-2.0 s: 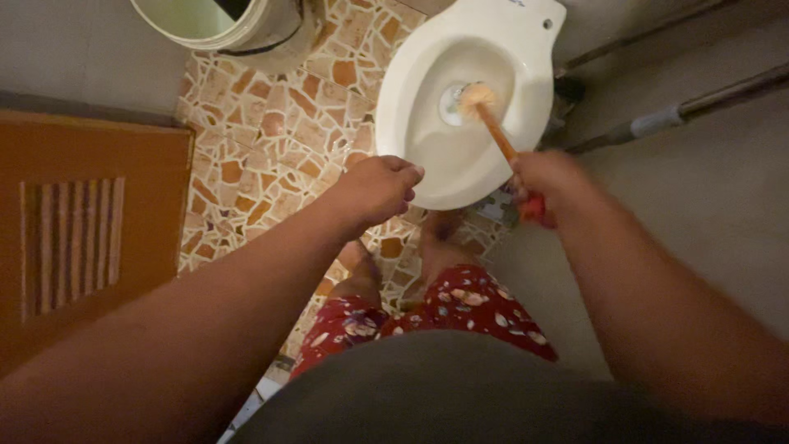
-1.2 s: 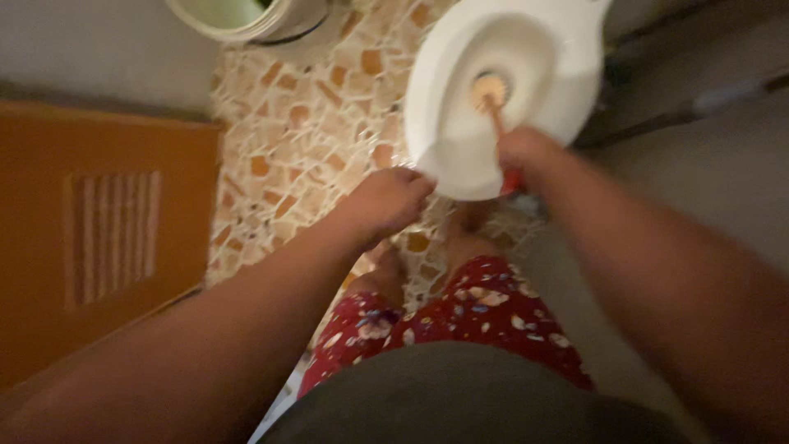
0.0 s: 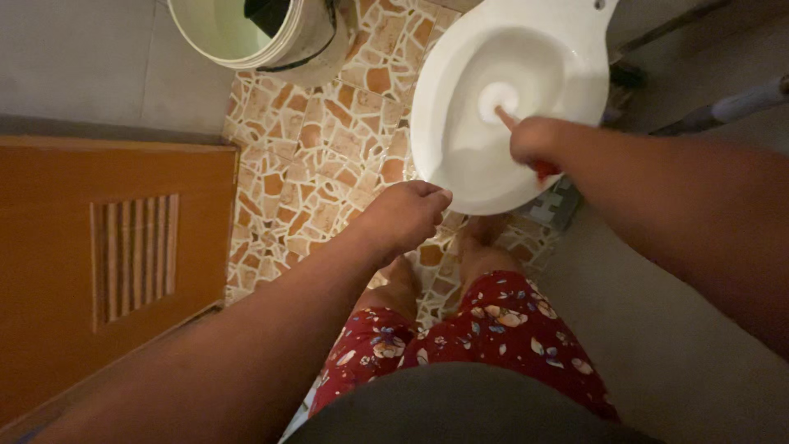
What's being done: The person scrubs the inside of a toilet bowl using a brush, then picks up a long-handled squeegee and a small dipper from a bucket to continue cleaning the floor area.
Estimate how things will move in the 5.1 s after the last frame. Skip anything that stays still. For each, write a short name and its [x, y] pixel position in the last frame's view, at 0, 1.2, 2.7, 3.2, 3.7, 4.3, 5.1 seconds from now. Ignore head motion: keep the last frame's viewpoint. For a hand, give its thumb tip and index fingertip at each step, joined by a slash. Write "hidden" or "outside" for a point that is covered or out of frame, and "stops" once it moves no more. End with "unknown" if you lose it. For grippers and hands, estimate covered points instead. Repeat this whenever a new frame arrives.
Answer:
orange-handled toilet brush: [517, 128] [524, 158] [536, 114] [525, 125] [475, 159] [313, 246] [264, 192]
small red handle cap: [544, 171] [587, 243] hidden [397, 155] [397, 155] hidden hidden
left hand: [448, 194]/[446, 204] [431, 171]/[432, 183] [444, 196]/[444, 204] [436, 192]/[436, 203] [375, 246]/[373, 269] [298, 289]/[310, 284] [294, 194]/[297, 183]
right hand: [512, 150]/[506, 139] [547, 207]/[538, 190] [544, 129]/[538, 107] [531, 141]/[529, 145] [471, 171]/[481, 171] [325, 263]/[323, 284] [321, 168]/[327, 183]

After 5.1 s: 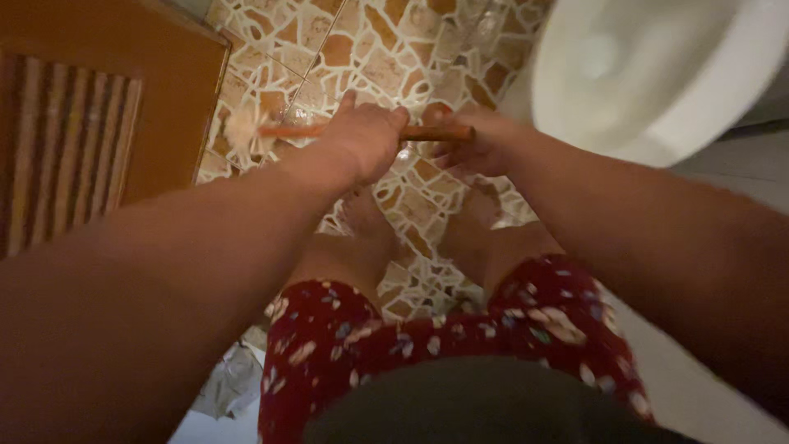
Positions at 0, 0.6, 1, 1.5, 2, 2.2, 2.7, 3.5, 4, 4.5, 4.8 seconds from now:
orange-handled toilet brush: [351, 131] [345, 148] [348, 144] [341, 129] [329, 135] [296, 164] outside [614, 317] outside [728, 200] [716, 147]
small red handle cap: hidden [455, 113] [446, 93] [424, 45] [495, 74] [502, 298] outside outside hidden hidden hidden
left hand: [396, 142]/[396, 129] [371, 156]/[375, 148] [373, 149]/[376, 143] [366, 130]/[365, 123] [360, 150]/[355, 112] [336, 194]/[347, 155] outside/[427, 409] [637, 358]/[619, 333] outside outside outside
right hand: [433, 116]/[429, 138] [445, 123]/[453, 123] [445, 126]/[450, 125] [434, 48]/[429, 49] [495, 81]/[482, 64] [513, 288]/[511, 229] unknown

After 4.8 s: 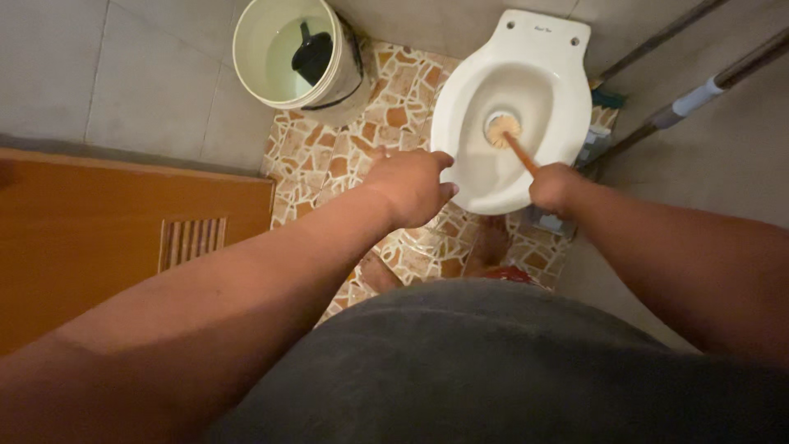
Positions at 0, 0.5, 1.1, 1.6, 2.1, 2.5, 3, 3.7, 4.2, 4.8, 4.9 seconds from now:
orange-handled toilet brush: [523, 155] [528, 140] [523, 148] [501, 178] [505, 179] [497, 185] [532, 137] [529, 138] [492, 148] [523, 138] [526, 133]
left hand: [451, 190]/[447, 162] [449, 194]/[444, 169] [452, 189]/[448, 167] [447, 188]/[441, 166] [440, 191]/[434, 170] [437, 192]/[431, 173] [439, 202]/[434, 183] [437, 203]/[435, 183] [432, 195]/[427, 177] [440, 199]/[436, 179] [443, 205]/[439, 185]
right hand: [538, 190]/[533, 194] [545, 164]/[543, 165] [542, 184]/[542, 183] [530, 221]/[530, 216] [536, 248]/[536, 227] [521, 232]/[523, 225] [540, 153]/[539, 156] [551, 148]/[549, 153] [500, 172]/[501, 171] [544, 171]/[547, 169] [539, 154]/[542, 155]

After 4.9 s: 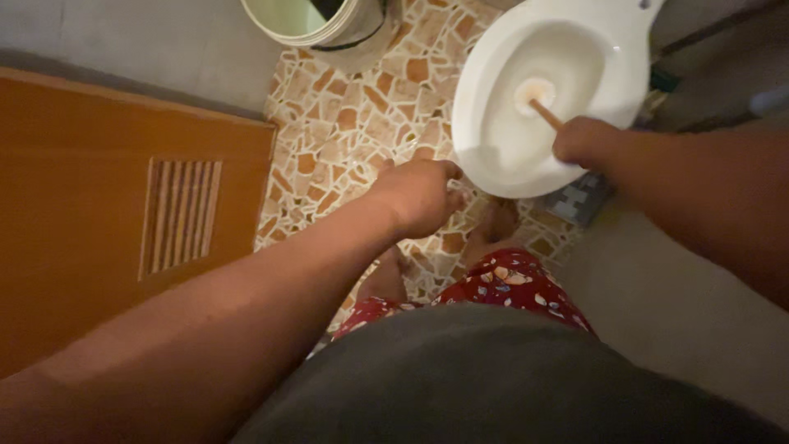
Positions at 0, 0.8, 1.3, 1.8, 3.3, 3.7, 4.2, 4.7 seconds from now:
orange-handled toilet brush: [552, 120] [557, 167] [564, 178] [567, 201] outside outside stops
long squeegee with yellow grip and green head: [715, 27] [715, 27] [715, 27] [715, 27] [715, 27] [715, 27] outside outside
left hand: [459, 200]/[456, 176] [474, 197]/[469, 170] [463, 203]/[459, 172] [490, 199]/[483, 167] [516, 117]/[503, 110] [575, 40]/[557, 25] [551, 61]/[530, 37] [568, 26]/outside
right hand: [564, 144]/[567, 145] [578, 221]/[576, 218] [601, 233]/[594, 225] [609, 217]/[593, 230] [772, 7]/outside outside outside outside

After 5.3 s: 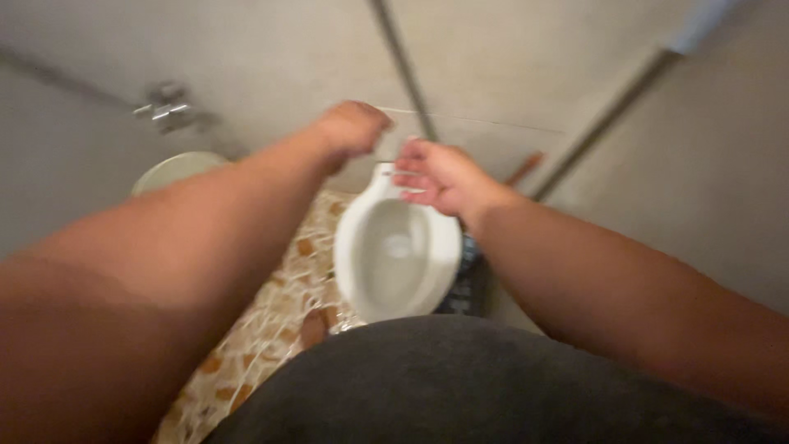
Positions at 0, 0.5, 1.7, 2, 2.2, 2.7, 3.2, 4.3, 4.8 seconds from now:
long squeegee with yellow grip and green head: [401, 62] [394, 71] [126, 240] [34, 355] [15, 405] outside outside [84, 429] [86, 377]
left hand: [386, 124]/[382, 130] [383, 20]/[375, 26] outside/[4, 260] outside outside outside outside outside/[37, 443] outside/[43, 380]
right hand: [407, 143]/[403, 157] [468, 198]/[456, 211] [301, 194]/[293, 207] [203, 251]/[199, 260] [176, 287]/[173, 296] [150, 360]/[145, 366] [178, 390]/[173, 394] [157, 380]/[149, 390] [164, 343]/[172, 350]

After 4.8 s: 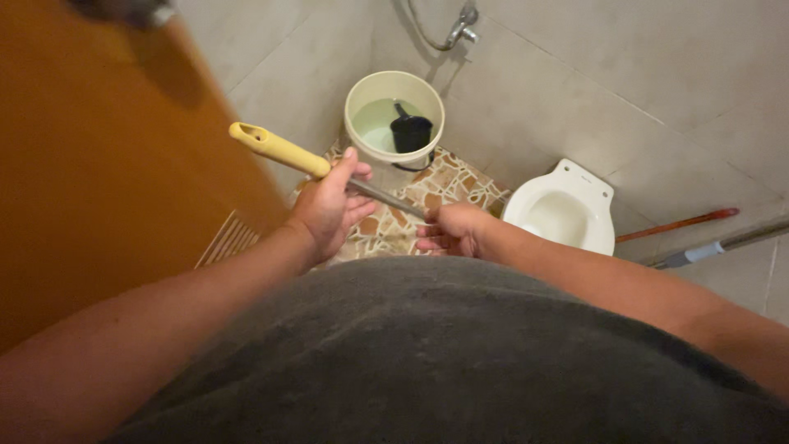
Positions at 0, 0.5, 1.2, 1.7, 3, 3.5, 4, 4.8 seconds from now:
long squeegee with yellow grip and green head: [376, 194] [382, 124] [366, 84] [350, 96] [360, 90] [375, 104] [392, 117] [389, 133]
black plastic dipper: [411, 132] [411, 132] [433, 80] [402, 102] [408, 95] [420, 95] [500, 158] [477, 243]
left hand: [349, 154]/[367, 170] [364, 94]/[378, 110] [399, 74]/[393, 92] [386, 88]/[383, 100] [389, 79]/[389, 90] [406, 97]/[406, 107] [412, 112]/[414, 134] [417, 126]/[422, 151]
right hand: [428, 213]/[421, 223] [431, 145]/[431, 151] [427, 87]/[444, 74] [401, 94]/[385, 82] [403, 121]/[413, 122] [432, 106]/[446, 116] [496, 183]/[502, 190] [473, 253]/[472, 260]

